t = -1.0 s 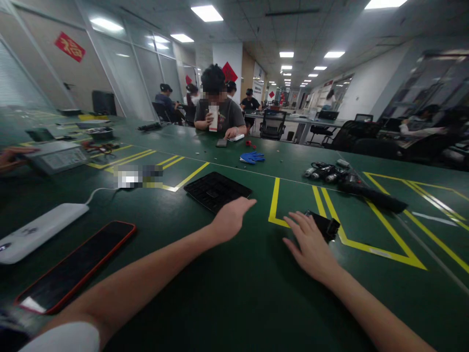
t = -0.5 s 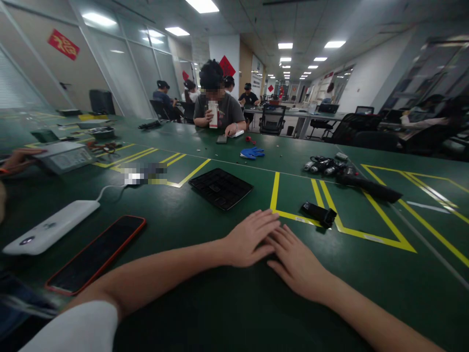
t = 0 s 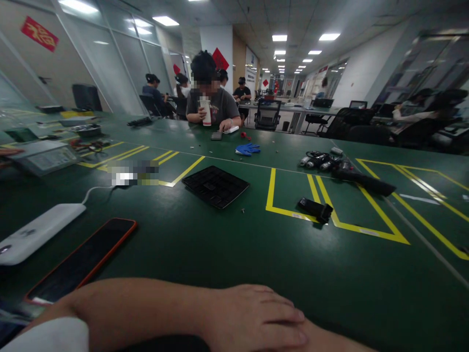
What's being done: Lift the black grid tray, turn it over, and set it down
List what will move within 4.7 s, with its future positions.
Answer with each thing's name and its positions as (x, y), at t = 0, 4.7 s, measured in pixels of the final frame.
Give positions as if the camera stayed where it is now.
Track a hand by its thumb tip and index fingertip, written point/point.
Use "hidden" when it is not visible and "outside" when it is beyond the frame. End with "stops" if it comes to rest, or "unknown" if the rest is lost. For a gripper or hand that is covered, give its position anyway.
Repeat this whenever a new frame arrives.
black grid tray: (215, 187) (271, 215)
left hand: outside/(309, 335) (252, 219)/(247, 207)

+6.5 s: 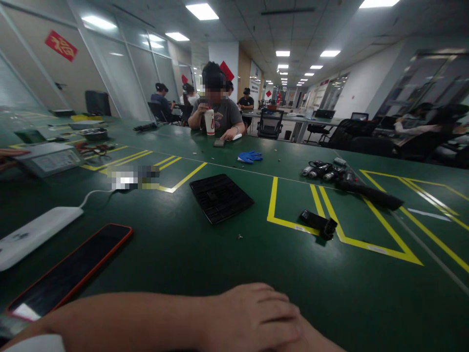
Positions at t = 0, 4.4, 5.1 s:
black grid tray: (221, 198) (270, 225) (223, 201)
left hand: outside/(307, 329) (249, 228)/(243, 217) (238, 212)/(248, 210)

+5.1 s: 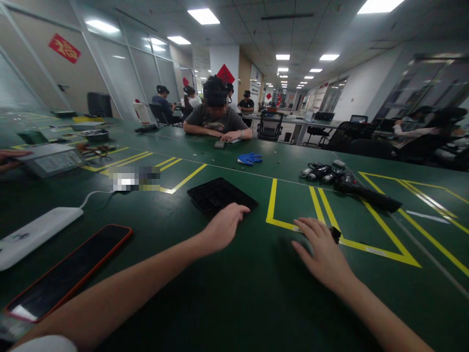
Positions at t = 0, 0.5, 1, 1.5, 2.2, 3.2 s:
small black handheld device: (332, 234) (332, 234) (332, 234) (332, 234) (312, 227) (311, 228)
left hand: (237, 214)/(247, 212) (272, 291)/(282, 270) unknown
right hand: (297, 242)/(295, 222) (278, 282)/(271, 250) unknown

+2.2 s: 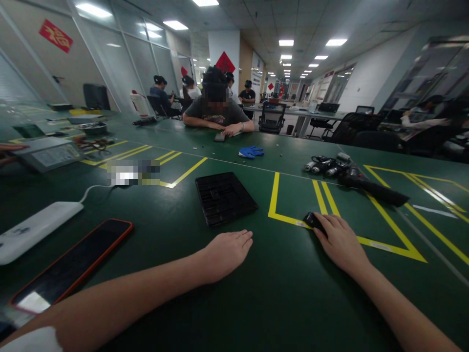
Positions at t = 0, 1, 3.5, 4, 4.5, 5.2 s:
black grid tray: (225, 198) (225, 198) (291, 247) (291, 248) (292, 250) (219, 191)
small black handheld device: (315, 222) (315, 223) hidden hidden hidden (334, 224)
left hand: (242, 257)/(256, 244) (215, 189)/(217, 194) (266, 233)/(261, 236) (258, 225)/(257, 224) (263, 246)/(261, 228) (217, 187)/(209, 187)

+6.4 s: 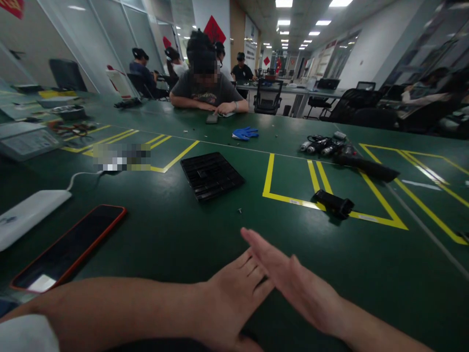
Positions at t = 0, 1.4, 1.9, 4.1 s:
black grid tray: (211, 175) (211, 175) (213, 175) (285, 238)
small black handheld device: (333, 203) (323, 199) (322, 198) hidden
left hand: outside/(286, 276) (225, 179)/(225, 186) (208, 177)/(202, 170) (250, 214)/(250, 211)
right hand: (282, 253)/(248, 236) (322, 201)/(325, 191) (321, 201)/(324, 192) unknown

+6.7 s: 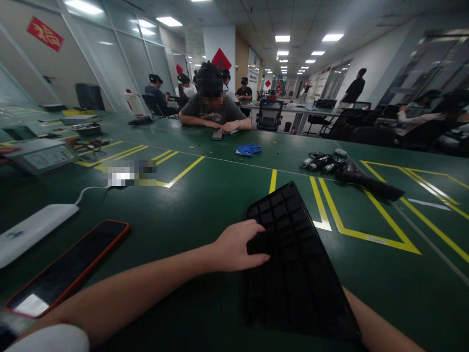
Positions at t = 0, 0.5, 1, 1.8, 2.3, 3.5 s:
black grid tray: (295, 264) (217, 188) (210, 188) stops
small black handheld device: hidden (322, 220) (328, 228) (328, 228) (328, 228) (320, 225)
left hand: (267, 261)/(267, 236) (216, 191)/(206, 190) (240, 216)/(252, 206) outside/(303, 319) (252, 235)/(256, 220) (218, 192)/(205, 191)

